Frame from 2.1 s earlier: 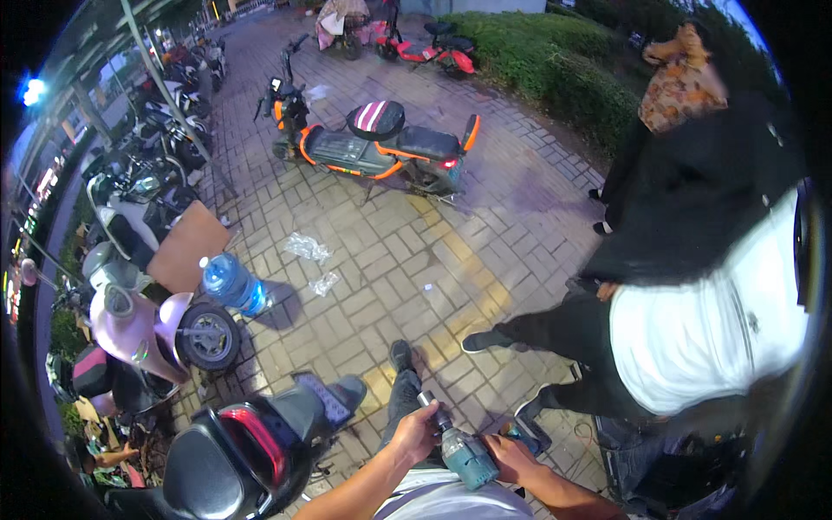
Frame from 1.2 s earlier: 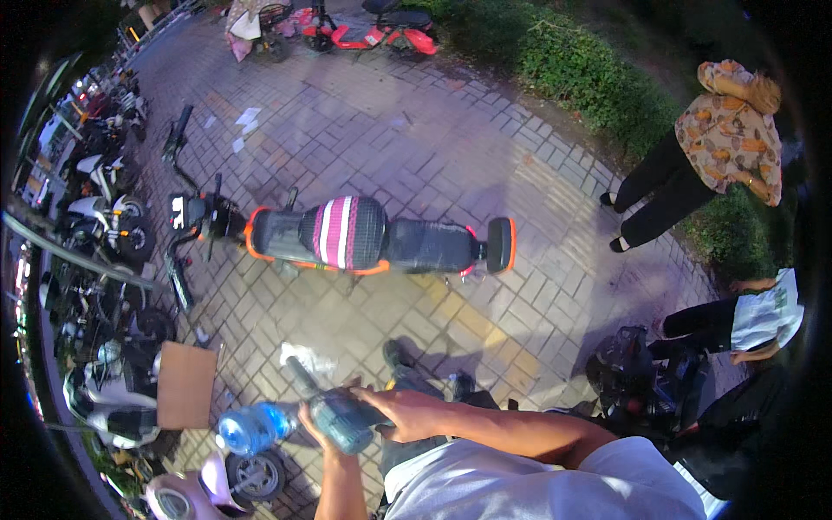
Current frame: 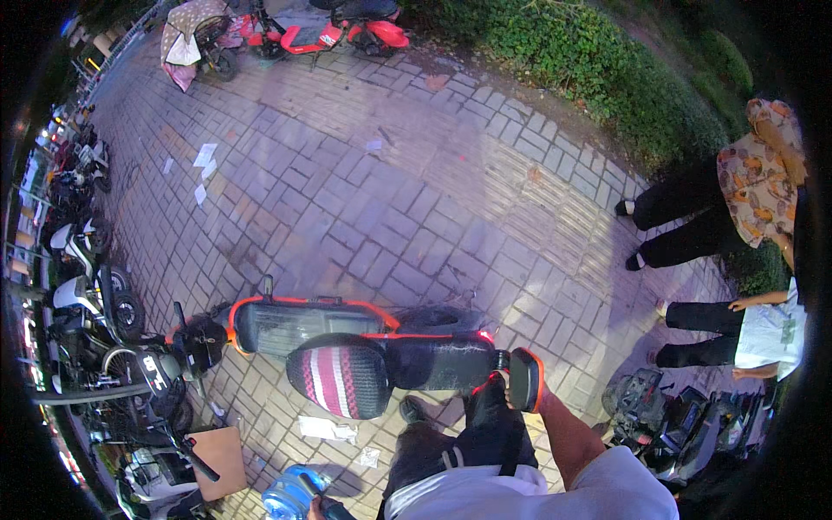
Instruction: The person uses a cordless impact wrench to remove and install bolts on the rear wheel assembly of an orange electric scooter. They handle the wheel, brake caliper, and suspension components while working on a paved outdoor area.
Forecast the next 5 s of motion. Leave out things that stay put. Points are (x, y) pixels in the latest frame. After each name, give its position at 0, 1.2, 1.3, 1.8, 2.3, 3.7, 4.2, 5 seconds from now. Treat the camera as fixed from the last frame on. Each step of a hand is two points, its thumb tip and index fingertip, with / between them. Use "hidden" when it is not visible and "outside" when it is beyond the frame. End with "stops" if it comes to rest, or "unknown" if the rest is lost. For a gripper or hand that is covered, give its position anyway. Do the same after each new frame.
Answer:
teal cordless impact wrench: (333, 508) (388, 479) (385, 475) (363, 477) (436, 457) (445, 371) (450, 374) (457, 388)
orange electric scooter: (358, 354) (402, 318) (393, 323) (395, 324) (413, 318) stops
dark impact socket: hidden (366, 438) (366, 434) (352, 430) (447, 409) (453, 339) (459, 343) (459, 355)
left hand: (301, 474)/(310, 476) (372, 457)/(378, 459) (371, 451)/(378, 454) (355, 452)/(360, 458) (440, 430)/(442, 434) (486, 329)/(480, 318) (490, 326)/(481, 317) (475, 366)/(486, 356)
right hand: (525, 365)/(507, 378) (581, 342)/(574, 338) (576, 327)/(581, 320) (581, 323)/(607, 309) (511, 415)/(526, 401) (435, 371)/(434, 363) (438, 372)/(438, 371) (445, 386)/(452, 381)

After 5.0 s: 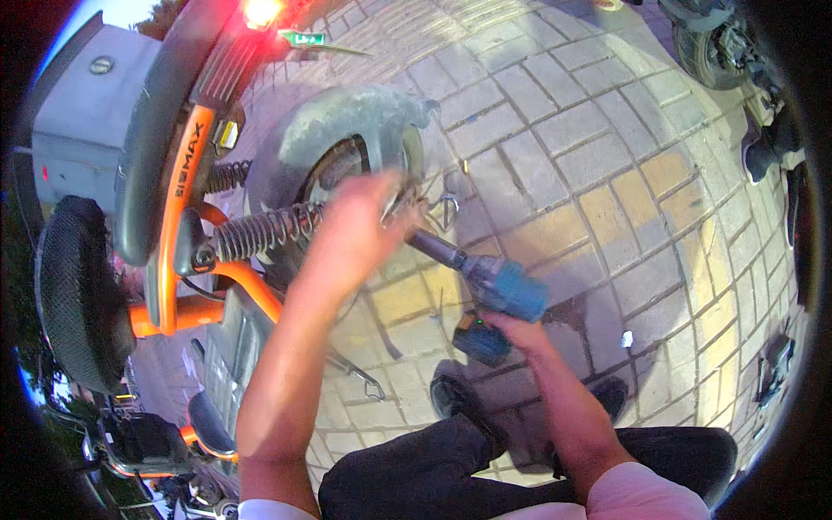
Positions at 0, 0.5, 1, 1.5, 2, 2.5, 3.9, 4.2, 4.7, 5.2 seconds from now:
teal cordless impact wrench: (507, 296) (544, 316) (652, 54) hidden (305, 90) (320, 145) (327, 153) (252, 98) hidden hidden
dark impact socket: (434, 247) (480, 181) (549, 75) outside (329, 143) (359, 188) (366, 188) (261, 143) (96, 19) hidden
left hand: (409, 218)/(397, 178) (503, 338)/(502, 294) (71, 160)/(90, 136) (196, 136)/(198, 155) (171, 131)/(176, 144) (167, 124)/(172, 140) (161, 119)/(170, 138) (180, 121)/(179, 137) unknown
right hand: (481, 318)/(484, 296) (540, 349)/(532, 320) (653, 96)/(628, 57) unknown

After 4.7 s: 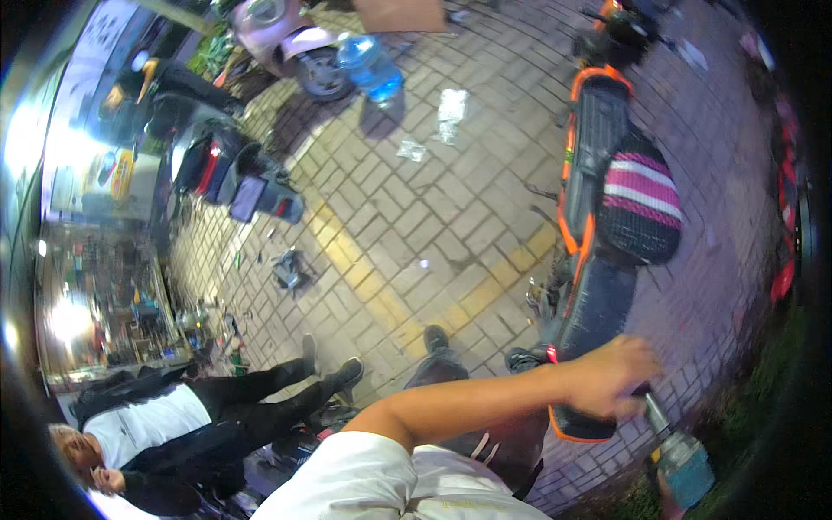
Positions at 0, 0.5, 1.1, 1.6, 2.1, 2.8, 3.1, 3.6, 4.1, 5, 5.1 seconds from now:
teal cordless impact wrench: (684, 471) (286, 359) (216, 241) (232, 254) (236, 268) (277, 231) (278, 229) (274, 228) (272, 228) (262, 239) (262, 239)
dark impact socket: (653, 411) (254, 314) (237, 358) (251, 340) (235, 338) hidden hidden hidden hidden hidden hidden
blue cordless impact driver: (289, 273) (289, 273) (289, 273) (289, 273) (289, 273) (289, 273) (287, 265) (295, 261) (305, 302) (301, 309) (301, 309)
left hand: (630, 410)/(660, 378) (279, 353)/(276, 334) (240, 354)/(248, 359) (253, 334)/(259, 339) (258, 335)/(267, 344) (294, 278)/(301, 280) (297, 275)/(295, 277) (303, 271)/(301, 272) (311, 296)/(315, 306) (287, 278)/(292, 278) (285, 276)/(291, 276)
right hand: (640, 403)/(653, 383) (333, 372)/(335, 347) (260, 238)/(260, 231) (249, 257)/(251, 252) (246, 269)/(248, 266) (301, 228)/(305, 223) (300, 224)/(305, 218) (297, 224)/(301, 214) (297, 222)/(298, 214) (277, 227)/(278, 224) (277, 230)/(278, 226)

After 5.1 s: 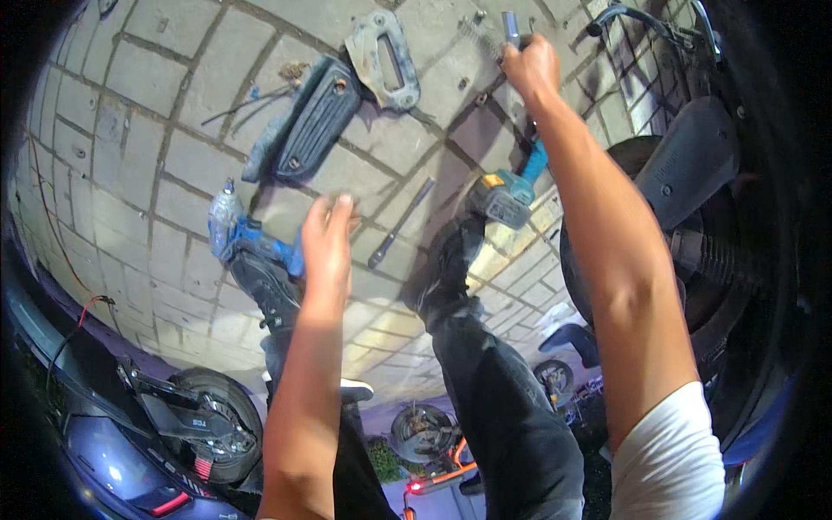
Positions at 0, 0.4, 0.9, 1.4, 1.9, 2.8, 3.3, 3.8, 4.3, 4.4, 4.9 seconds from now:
silver deep socket: (511, 27) (340, 249) (347, 271) (327, 263) (343, 240) (362, 176) (344, 162) (316, 157) (316, 179) (318, 189) (322, 208)
long thin socket extension: (400, 224) (402, 224) (335, 258) (315, 254) (330, 233) (344, 175) (335, 169) (326, 155) (331, 177) (330, 180) (333, 202)
metal coil spring: (485, 38) (485, 38) (485, 38) (485, 38) (485, 38) (366, 165) (367, 162) (363, 170) (372, 182) (372, 191) (363, 211)
grey slotted metal bracket: (383, 60) (383, 60) (383, 60) (383, 60) (383, 60) (383, 60) (383, 60) (383, 60) (383, 60) (383, 51) (392, 144)
left hand: (345, 201)/(348, 199) (332, 195)/(336, 210) (347, 218)/(349, 231) (318, 214)/(325, 237) (338, 188)/(345, 218) (341, 147)/(378, 133) (338, 136)/(363, 127) (331, 130)/(354, 137) (336, 152)/(354, 163) (345, 158)/(359, 173) (358, 170)/(366, 175)
right hand: (506, 52)/(514, 50) (406, 219)/(421, 226) (399, 214)/(413, 217) (459, 95)/(485, 82) (455, 77)/(467, 69) (429, 92)/(443, 79) (395, 109)/(404, 97) (487, 1)/(499, 1) (394, 104)/(414, 87) (383, 105)/(406, 82) (424, 184)/(431, 172)

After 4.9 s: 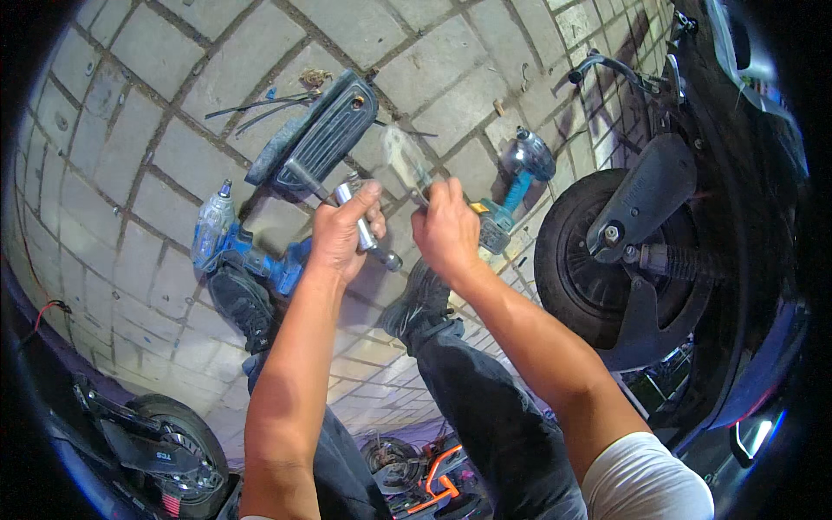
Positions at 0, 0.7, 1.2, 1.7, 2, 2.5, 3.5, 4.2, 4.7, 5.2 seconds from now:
teal cordless impact wrench: (520, 182) (520, 182) (520, 182) (520, 182) (520, 182) (520, 182) (520, 182) (520, 182) (525, 173) (518, 387)
silver deep socket: (356, 217) (329, 250) (314, 244) (314, 252) (313, 252) (211, 271) hidden hidden hidden hidden
long thin socket extension: (345, 217) (324, 245) (311, 244) (307, 253) (301, 254) (200, 270) (286, 225) (286, 192) (194, 183) hidden
metal coil spring: (363, 232) (350, 258) (338, 246) hidden hidden hidden hidden hidden hidden hidden
grey slotted metal bracket: (407, 165) (372, 204) (372, 204) (367, 212) (360, 221) (264, 256) hidden hidden hidden hidden
black ribbed plastic cover: (318, 134) (318, 134) (318, 134) (318, 134) (318, 134) (313, 143) (397, 202) (382, 257) (289, 249) (249, 472)
left hand: (373, 187)/(377, 193) (335, 214)/(350, 229) (314, 212)/(338, 213) (331, 232)/(334, 234) (333, 239)/(335, 240) (234, 271)/(246, 248) (339, 234)/(335, 217) (357, 232)/(376, 225) (244, 235)/(274, 229) (206, 519)/(249, 456)
right hand: (424, 209)/(433, 198) (389, 79)/(390, 66) (374, 160)/(382, 145) (390, 215)/(399, 199) (382, 231)/(400, 216) (350, 109)/(333, 99) (464, 257)/(477, 247) (459, 339)/(485, 307) (499, 185)/(508, 189) (475, 422)/(492, 395)

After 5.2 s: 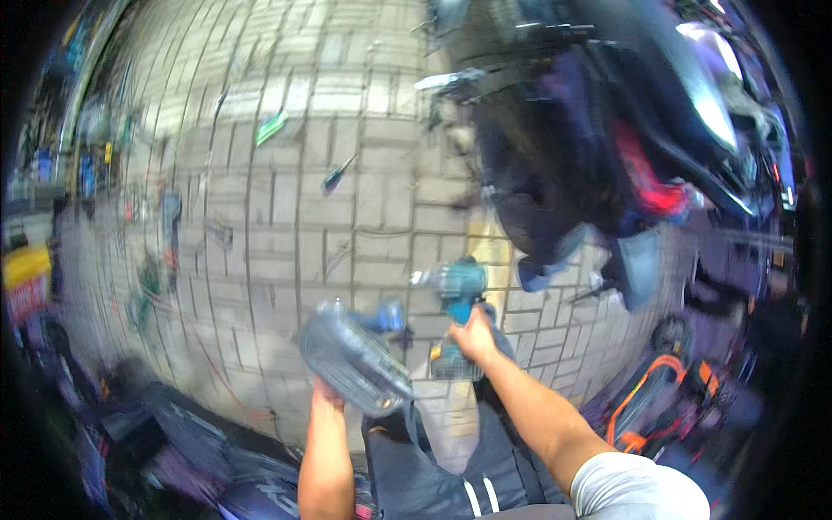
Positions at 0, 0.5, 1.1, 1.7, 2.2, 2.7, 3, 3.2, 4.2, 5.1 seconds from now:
teal cordless impact wrench: (459, 296) (563, 404) (576, 465) (517, 427) (532, 431) (532, 431) (532, 431) (532, 431) (532, 431) (537, 425)
silver deep socket: hidden hidden hidden hidden (584, 346) (587, 338) (597, 338) (596, 347) (578, 357) (573, 364)
long thin socket extension: hidden hidden hidden (589, 360) (586, 343) (588, 334) (597, 335) (595, 345) (575, 353) (557, 375)
black ribbed plastic cover: (354, 360) (382, 346) (631, 373) (575, 356) (564, 349) (574, 364) (582, 375) stops
left hand: (325, 345)/(344, 337) (387, 294)/(397, 304) (648, 373)/(635, 375) (584, 361)/(578, 360) (579, 348)/(579, 344) (582, 341)/(583, 336) (597, 340)/(591, 340) (596, 350)/(585, 352) (571, 359)/(572, 353) (554, 371)/(551, 373)
right hand: (458, 325)/(471, 311) (539, 425)/(546, 414) (561, 462)/(555, 466) (502, 420)/(498, 420) (560, 378)/(551, 380) (577, 373)/(569, 376) (587, 381)/(585, 382) (584, 385)/(581, 388) (509, 422)/(505, 423) (523, 412)/(519, 412)

